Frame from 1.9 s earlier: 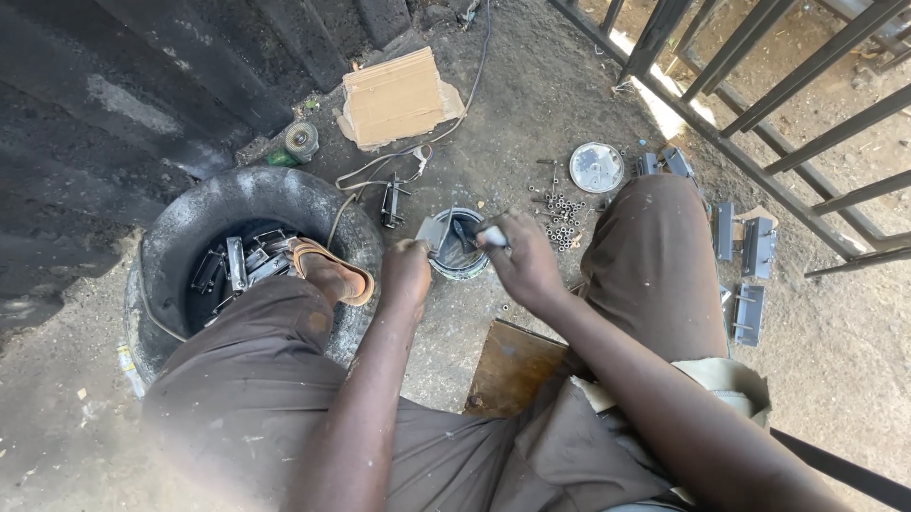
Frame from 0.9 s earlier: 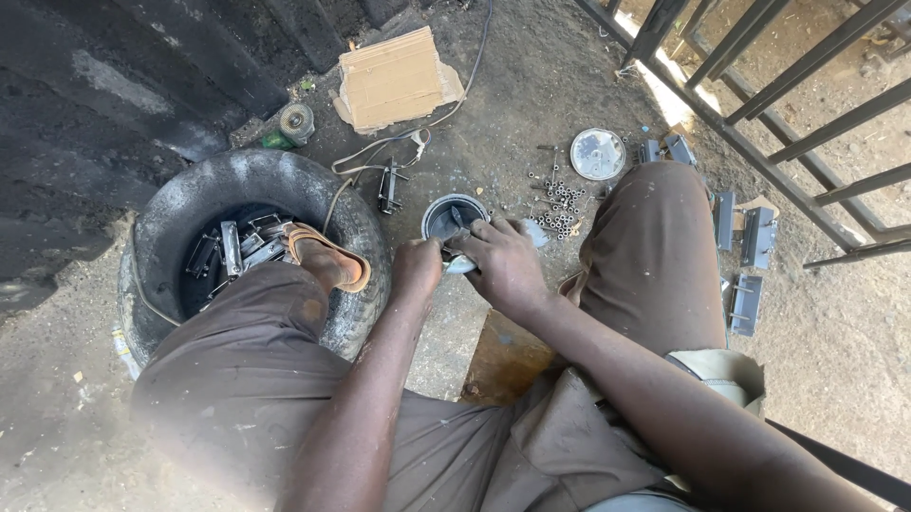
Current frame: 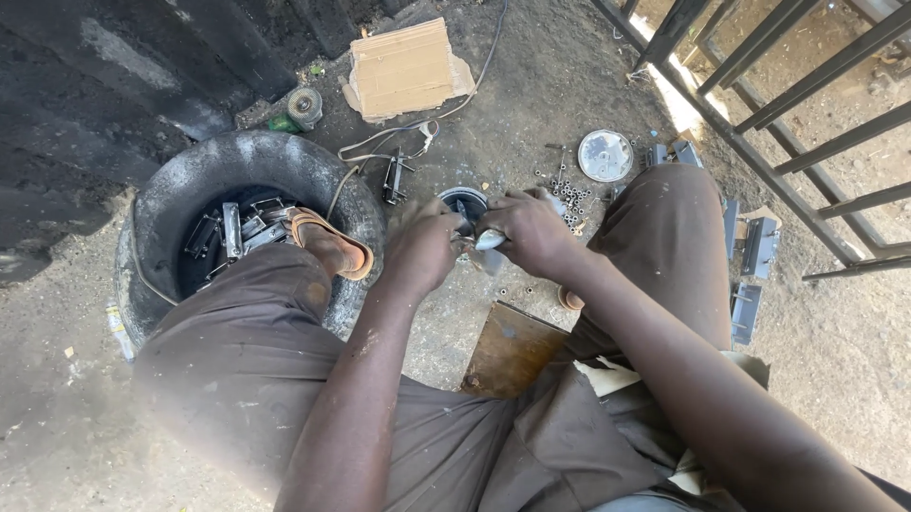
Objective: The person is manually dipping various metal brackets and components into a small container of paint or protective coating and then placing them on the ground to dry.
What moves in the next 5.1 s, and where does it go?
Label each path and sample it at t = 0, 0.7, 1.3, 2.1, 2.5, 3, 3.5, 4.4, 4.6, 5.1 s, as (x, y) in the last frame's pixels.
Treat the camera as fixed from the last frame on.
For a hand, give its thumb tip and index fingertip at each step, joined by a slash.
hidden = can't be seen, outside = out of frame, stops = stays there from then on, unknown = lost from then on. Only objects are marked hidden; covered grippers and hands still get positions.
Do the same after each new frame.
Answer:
paint brush coated in gray paint: (498, 233) (476, 214) (481, 209) (450, 207) (477, 195) (504, 177) (471, 142) (465, 126) (478, 130) (514, 129)
metal angle bracket with two holes: (477, 250) (449, 240) (394, 194) (394, 175) (414, 186) (403, 195) (421, 169) (419, 151) stops
left hand: (457, 246)/(464, 235) (438, 234)/(449, 229) (368, 177)/(365, 178) (376, 169)/(371, 174) (389, 185)/(385, 194) (366, 203)/(370, 204) (393, 171)/(400, 172) (393, 154)/(402, 156) (387, 154)/(396, 156) (380, 156)/(390, 156)
right hand: (492, 247)/(482, 239) (471, 226)/(459, 225) (481, 194)/(485, 198) (442, 214)/(444, 212) (473, 189)/(478, 199) (513, 166)/(511, 171) (463, 128)/(471, 138) (457, 111)/(465, 120) (470, 119)/(477, 129) (507, 117)/(516, 121)

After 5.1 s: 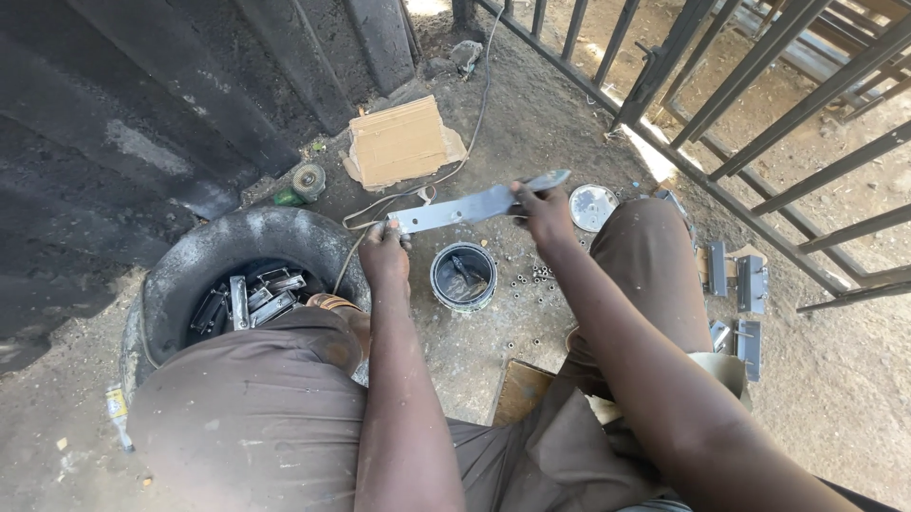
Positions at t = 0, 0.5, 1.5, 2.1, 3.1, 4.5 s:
paint brush coated in gray paint: (517, 192) (523, 204) (526, 208) (530, 207) (482, 190) (534, 194)
metal angle bracket with two holes: (428, 216) (429, 225) (432, 223) (435, 221) (439, 220) (449, 216)
left hand: (393, 222)/(401, 221) (384, 231)/(389, 228) (392, 231)/(399, 230) (403, 231)/(409, 229) (418, 220)/(425, 223) (407, 226)/(413, 227)
right hand: (510, 182)/(517, 185) (521, 195)/(527, 195) (529, 197)/(529, 199) (520, 202)/(523, 198) (480, 182)/(477, 189) (521, 197)/(525, 189)

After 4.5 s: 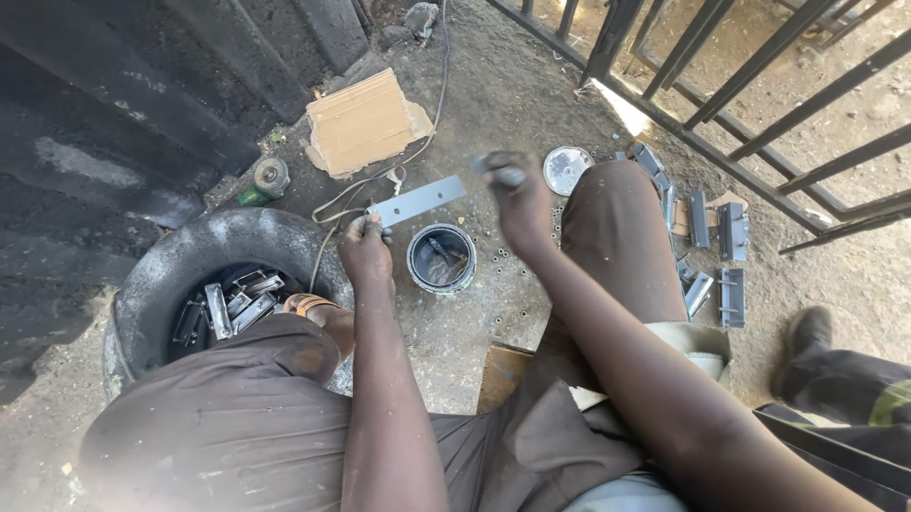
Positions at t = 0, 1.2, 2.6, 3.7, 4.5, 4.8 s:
paint brush coated in gray paint: (498, 171) (458, 182) (503, 142) (456, 244) (451, 236) (451, 236)
metal angle bracket with two holes: (417, 201) (398, 200) (395, 200) (412, 223) (435, 218) (432, 218)
left hand: (374, 216)/(381, 217) (371, 209)/(377, 208) (352, 228)/(360, 224) (391, 251)/(396, 250) (405, 235)/(410, 236) (401, 233)/(405, 236)
right hand: (485, 176)/(488, 167) (461, 181)/(465, 171) (503, 132)/(511, 131) (468, 267)/(481, 264) (507, 243)/(519, 243) (524, 246)/(531, 252)

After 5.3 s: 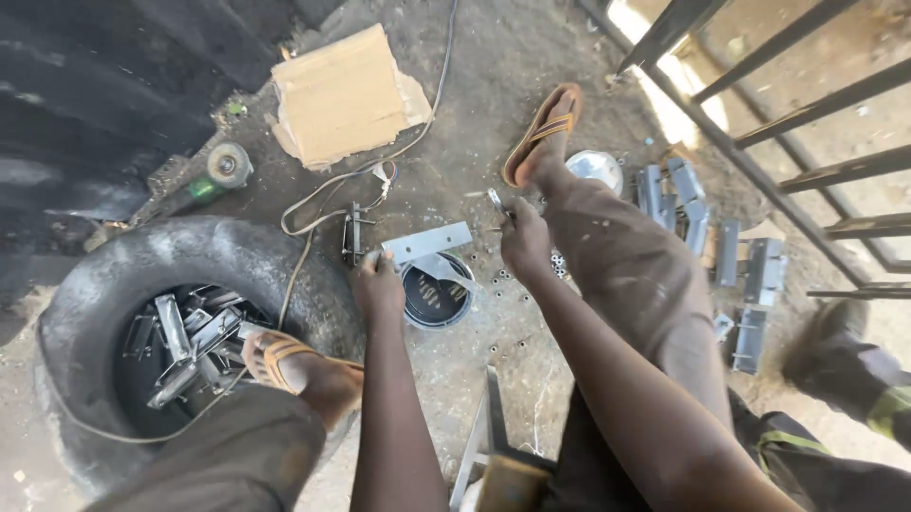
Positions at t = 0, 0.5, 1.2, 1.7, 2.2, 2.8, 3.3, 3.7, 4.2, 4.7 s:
metal angle bracket with two holes: (426, 243) (426, 281) (441, 306) (440, 308) (432, 324) (419, 311) (416, 313) (430, 323) (433, 315) (440, 305)
small metal plate with two long bolts: (494, 208) (477, 273) (465, 295) (464, 333) (464, 333) (423, 333) (425, 318) (443, 349) stops
left hand: (380, 254)/(384, 251) (364, 286)/(381, 286) (384, 303)/(400, 308) (383, 306)/(401, 309) (378, 324)/(401, 325) (373, 318)/(394, 317) (396, 319)/(413, 316) (419, 319)/(427, 318) (448, 320)/(435, 339) (450, 320)/(451, 341)
right hand: (506, 217)/(503, 208) (499, 284)/(494, 272) (493, 306)/(486, 286) (468, 341)/(466, 317) (472, 343)/(478, 329) (403, 364)/(462, 308) (401, 336)/(439, 318) (439, 331)/(439, 342) (440, 321)/(433, 327) (442, 316)/(431, 323)

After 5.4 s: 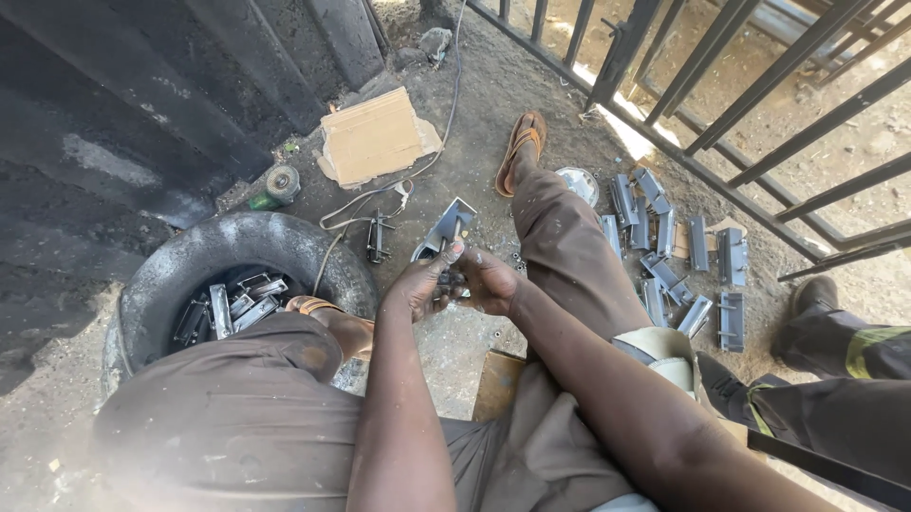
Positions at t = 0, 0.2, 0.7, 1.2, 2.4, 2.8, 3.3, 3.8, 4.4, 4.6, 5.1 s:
paint brush coated in gray paint: (426, 253) (426, 253) (426, 253) (462, 221) (446, 225) (424, 236) (438, 239) (433, 243) (451, 222) (482, 221) (509, 175)
metal angle bracket with two holes: (450, 226) (447, 232) (456, 237) (439, 238) (393, 250) (391, 246) (396, 247) (400, 256) (414, 241) stops
small metal plate with two long bolts: (454, 277) (454, 284) (465, 281) (441, 273) hidden hidden hidden hidden hidden hidden (416, 264)
left hand: (464, 246)/(457, 267) (466, 251)/(461, 271) (469, 240)/(463, 266) (442, 238)/(444, 275) (405, 247)/(407, 276) (400, 242)/(410, 270) (405, 241)/(412, 270) (409, 252)/(416, 279) (422, 240)/(424, 263) (427, 247)/(425, 264) (437, 256)/(418, 254)
right hand: (450, 251)/(447, 264) (449, 256)/(447, 267) (460, 247)/(447, 270) (471, 247)/(475, 253) (455, 234)/(463, 235) (436, 260)/(442, 261) (453, 253)/(457, 256) (446, 265)/(448, 264) (466, 217)/(469, 230) (502, 209)/(499, 219) (519, 175)/(512, 190)

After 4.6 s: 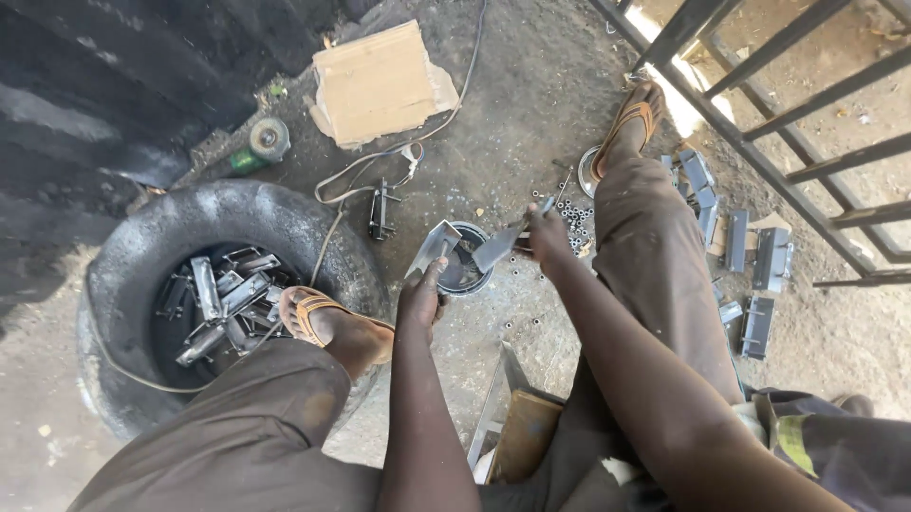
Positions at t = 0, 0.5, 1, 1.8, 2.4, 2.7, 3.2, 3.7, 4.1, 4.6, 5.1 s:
paint brush coated in gray paint: (514, 233) (548, 200) (552, 203) (519, 231) (521, 211) (486, 234) (499, 220) (539, 227) (513, 269) (514, 276) (500, 283)
metal angle bracket with two holes: (433, 253) (428, 262) (406, 240) (393, 230) (403, 250) (420, 249) (412, 241) (410, 281) (424, 292) stops
left hand: (446, 259)/(440, 274) (460, 281)/(435, 272) (430, 291)/(373, 243) (422, 282)/(358, 238) (432, 293)/(379, 268) (453, 290)/(397, 272) (442, 280)/(383, 261) (413, 279)/(402, 311) (438, 299)/(403, 317) (458, 307)/(408, 317) (464, 302)/(413, 312)
right hand: (532, 205)/(526, 214) (568, 184)/(556, 200) (572, 181)/(557, 199) (530, 210)/(520, 219) (532, 197)/(523, 198) (488, 223)/(487, 221) (507, 206)/(507, 206) (540, 222)/(540, 217) (512, 260)/(512, 259) (514, 273)/(524, 270) (502, 276)/(507, 270)

